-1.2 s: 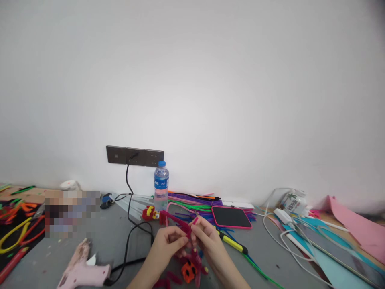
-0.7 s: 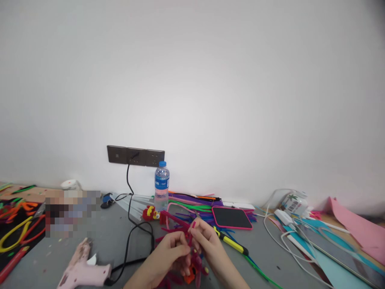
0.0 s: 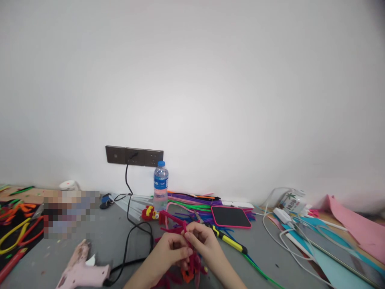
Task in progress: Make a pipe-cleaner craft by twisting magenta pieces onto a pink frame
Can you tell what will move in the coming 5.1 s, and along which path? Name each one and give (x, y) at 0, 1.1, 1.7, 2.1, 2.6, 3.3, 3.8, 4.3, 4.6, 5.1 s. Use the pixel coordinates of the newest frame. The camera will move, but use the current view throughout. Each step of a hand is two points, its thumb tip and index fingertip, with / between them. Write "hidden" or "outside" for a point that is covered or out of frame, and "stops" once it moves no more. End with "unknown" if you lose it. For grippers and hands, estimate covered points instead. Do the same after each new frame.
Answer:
pink pipe-cleaner frame: (186, 239) (188, 266) (184, 236) (180, 235) (179, 234) (185, 231) (186, 233) (185, 231) stops
magenta pipe-cleaner piece: (184, 230) (190, 239) (191, 230) (181, 234) (179, 231) hidden hidden hidden hidden hidden
left hand: (194, 251)/(188, 257) (188, 261)/(192, 268) (183, 229)/(179, 243) (177, 224)/(178, 233) (176, 223)/(175, 230) (165, 213)/(175, 224) (185, 235)/(183, 234) (184, 233)/(182, 234) (183, 232)/(182, 234) (183, 229)/(184, 234)
right hand: (185, 233)/(187, 238) (190, 245)/(186, 247) (190, 229)/(191, 234) (186, 235)/(189, 243) (185, 237)/(185, 243) (194, 225)/(192, 230) (191, 226)/(192, 233) (192, 226)/(193, 234) (191, 227)/(192, 233) (188, 230)/(190, 235)

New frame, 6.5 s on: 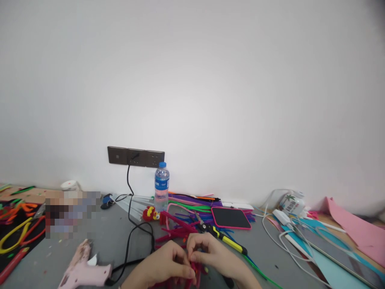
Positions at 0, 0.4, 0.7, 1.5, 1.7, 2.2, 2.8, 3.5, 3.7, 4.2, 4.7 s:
pink pipe-cleaner frame: (192, 269) (191, 262) (190, 259) (183, 239) (184, 239) (187, 243) (186, 240) (184, 235) (184, 230) (161, 213) (165, 218)
left hand: (195, 275)/(192, 282) (196, 268)/(188, 271) (196, 262)/(188, 268) (185, 232)/(180, 245) (185, 232)/(182, 244) (192, 240)/(188, 250) (189, 236)/(181, 235) (190, 239)/(184, 237) (183, 229)/(180, 230) (165, 214)/(162, 212) (167, 218)/(166, 216)
right hand: (188, 256)/(188, 261) (191, 261)/(191, 258) (193, 258)/(191, 254) (186, 236)/(186, 241) (187, 234)/(186, 241) (188, 238)/(188, 242) (188, 238)/(186, 238) (187, 229)/(187, 236) (191, 223)/(190, 228) (185, 248)/(184, 250) (192, 241)/(190, 244)

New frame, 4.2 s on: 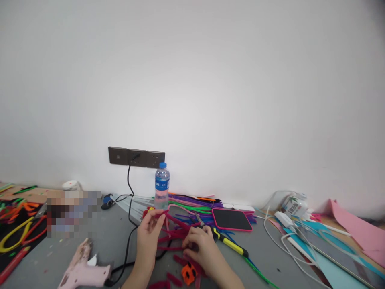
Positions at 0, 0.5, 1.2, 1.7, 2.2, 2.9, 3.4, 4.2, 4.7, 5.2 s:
pink pipe-cleaner frame: (161, 214) (165, 218) (175, 223) (182, 227) (182, 227) (184, 231) (185, 234) (187, 239) (184, 233) (185, 230)
magenta pipe-cleaner piece: (176, 236) (179, 238) (202, 215) (199, 222) (198, 224) (204, 228) (206, 231) (204, 232) (205, 225) (206, 230)
left hand: (165, 215)/(162, 213) (167, 218)/(167, 216) (174, 224)/(175, 224) (180, 228)/(179, 227) (178, 226)/(178, 227) (183, 230)/(182, 234) (184, 232)/(184, 235) (189, 237)/(187, 243) (182, 231)/(181, 237) (187, 246)/(186, 250)
right hand: (185, 249)/(184, 251) (192, 242)/(191, 246) (220, 211)/(213, 211) (207, 216)/(200, 220) (206, 218)/(201, 226) (192, 229)/(191, 233) (191, 230)/(192, 236) (194, 244)/(194, 246) (195, 231)/(195, 233) (189, 233)/(192, 233)

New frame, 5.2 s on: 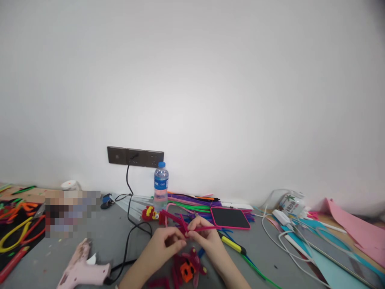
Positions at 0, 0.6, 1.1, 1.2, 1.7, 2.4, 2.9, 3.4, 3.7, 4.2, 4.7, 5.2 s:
pink pipe-cleaner frame: (183, 229) (180, 229) (185, 251) (186, 256) (185, 233) (182, 232) (184, 232) (182, 233) (181, 229) (181, 228) (183, 231) (183, 233)
magenta pipe-cleaner piece: (204, 229) (199, 227) (186, 233) (186, 237) (198, 226) (197, 227) (180, 227) (179, 228) (177, 225) hidden hidden hidden
left hand: (186, 245)/(185, 249) (183, 233)/(180, 244) (190, 263)/(187, 269) (191, 267)/(187, 273) (184, 235)/(184, 235) (180, 231)/(181, 236) (184, 230)/(184, 233) (186, 231)/(185, 235) (180, 226)/(181, 232) (179, 224)/(179, 227) (182, 227)/(179, 230) (184, 234)/(176, 223)
right hand: (187, 231)/(191, 232) (185, 231)/(187, 234) (184, 248)/(188, 245) (183, 252)/(187, 250) (189, 226)/(191, 234) (190, 224)/(191, 231) (186, 229)/(189, 237) (186, 230)/(189, 238) (186, 234)/(185, 229) (186, 230)/(187, 232) (188, 229)/(189, 232) (188, 231)/(189, 236)

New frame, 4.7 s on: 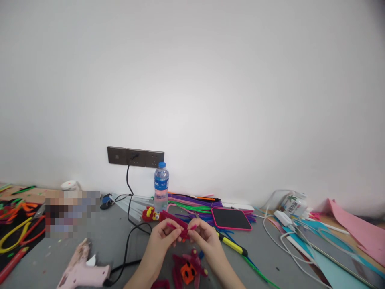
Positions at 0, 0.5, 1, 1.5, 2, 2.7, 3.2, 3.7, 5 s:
pink pipe-cleaner frame: (183, 231) (184, 234) (185, 254) (184, 238) (184, 235) (185, 235) (186, 236) (184, 237) (187, 239)
left hand: (183, 228)/(179, 230) (185, 235)/(177, 223) (189, 266)/(178, 241) (185, 237)/(183, 238) (187, 242)/(184, 255) (182, 242)/(181, 256) (184, 236)/(190, 236) (184, 240)/(187, 244) (187, 240)/(190, 251)
right hand: (188, 230)/(189, 233) (189, 232)/(190, 237) (184, 256)/(186, 251) (186, 236)/(194, 237) (184, 233)/(195, 237) (186, 233)/(189, 232) (185, 234)/(191, 238) (185, 233)/(192, 238) (187, 237)/(190, 240)

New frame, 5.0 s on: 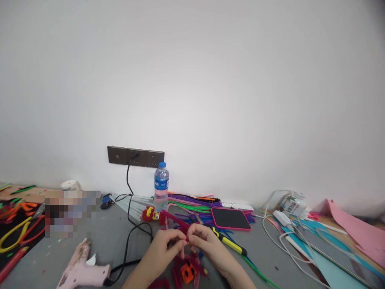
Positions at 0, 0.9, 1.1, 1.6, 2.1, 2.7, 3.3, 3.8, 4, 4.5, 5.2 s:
pink pipe-cleaner frame: (187, 239) (194, 261) (194, 260) (184, 232) (183, 232) (183, 234) (184, 232) (179, 222) (172, 216) (174, 221) (184, 231)
magenta pipe-cleaner piece: hidden hidden hidden hidden hidden hidden hidden hidden (177, 234) (177, 235) (208, 213)
left hand: (187, 240)/(189, 251) (190, 258)/(197, 264) (190, 256)/(194, 262) (182, 236)/(176, 238) (183, 238)/(177, 242) (182, 239)/(175, 244) (182, 237)/(182, 239) (174, 222)/(174, 221) (168, 216)/(169, 215) (171, 219)/(170, 218) (181, 231)/(178, 231)
right hand: (187, 237)/(189, 240) (200, 265)/(195, 248) (198, 262)/(194, 246) (189, 228)/(189, 230) (186, 232)/(187, 234) (186, 233)/(187, 239) (188, 229)/(189, 235) (195, 219)/(190, 225) (190, 239)/(184, 237) (191, 239)/(185, 239) (202, 217)/(196, 219)

